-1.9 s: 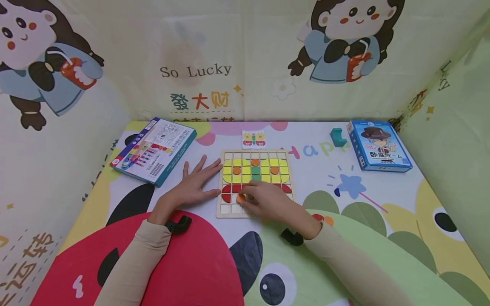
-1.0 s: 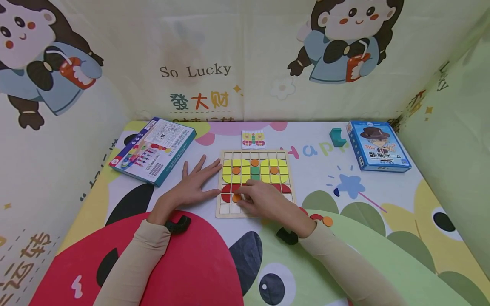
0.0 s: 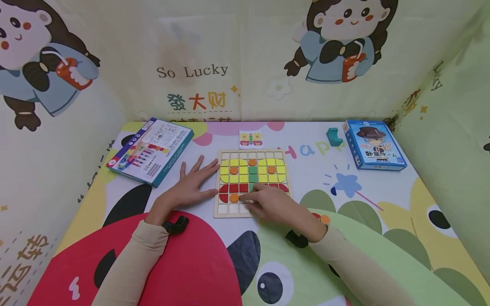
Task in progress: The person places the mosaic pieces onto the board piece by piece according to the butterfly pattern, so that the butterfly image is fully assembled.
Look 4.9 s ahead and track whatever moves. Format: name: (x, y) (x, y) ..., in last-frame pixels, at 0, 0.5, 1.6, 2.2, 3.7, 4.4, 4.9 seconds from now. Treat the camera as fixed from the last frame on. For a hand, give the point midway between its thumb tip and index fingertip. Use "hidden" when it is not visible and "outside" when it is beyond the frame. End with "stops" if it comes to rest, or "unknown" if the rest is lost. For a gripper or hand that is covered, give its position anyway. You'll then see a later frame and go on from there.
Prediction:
red quarter-circle mosaic piece: hidden hidden (300, 207) (301, 204) (300, 201) (284, 197) (247, 197)
right hand: (241, 208) (253, 203) (296, 214) (297, 209) (299, 207) (281, 203) (243, 203)

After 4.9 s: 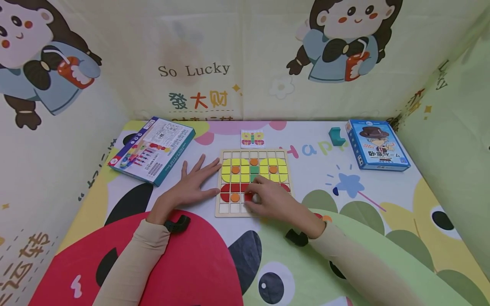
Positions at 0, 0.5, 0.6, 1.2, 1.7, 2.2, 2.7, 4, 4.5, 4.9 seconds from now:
dark blue semicircle mosaic piece: (335, 191) (335, 191) (335, 191) (335, 191) (335, 191) (334, 189) (323, 188) (255, 196) stops
right hand: (245, 203) (241, 201) (241, 201) (283, 199) (335, 197) (336, 195) (323, 193) (255, 202) (256, 198) (282, 198)

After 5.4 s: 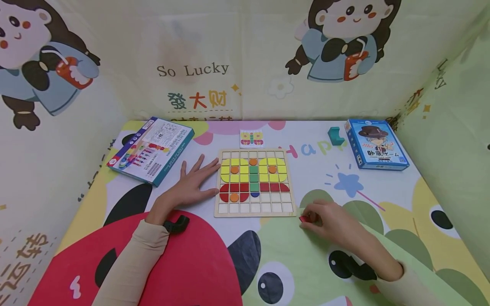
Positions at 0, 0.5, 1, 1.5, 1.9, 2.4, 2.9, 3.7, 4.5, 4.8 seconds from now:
red quarter-circle mosaic piece: (303, 219) (302, 223) (303, 223) (301, 225) (299, 224) (300, 223) (293, 216) (266, 195) stops
right hand: (302, 226) (300, 230) (301, 229) (299, 232) (298, 231) (300, 231) (292, 222) (263, 200) (274, 198) (309, 207)

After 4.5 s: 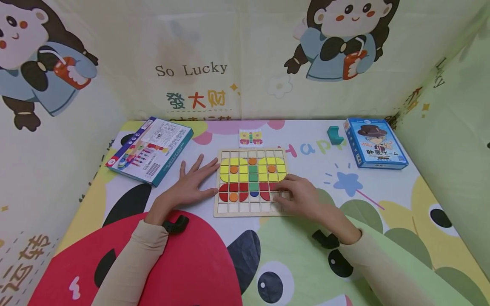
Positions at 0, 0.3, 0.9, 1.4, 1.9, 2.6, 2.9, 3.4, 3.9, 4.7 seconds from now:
orange round mosaic piece: hidden (325, 220) (324, 218) (325, 218) (308, 204) (275, 195) stops
right hand: (274, 198) (309, 206) (324, 221) (325, 224) (306, 210) (272, 200) (283, 200) (313, 219) stops

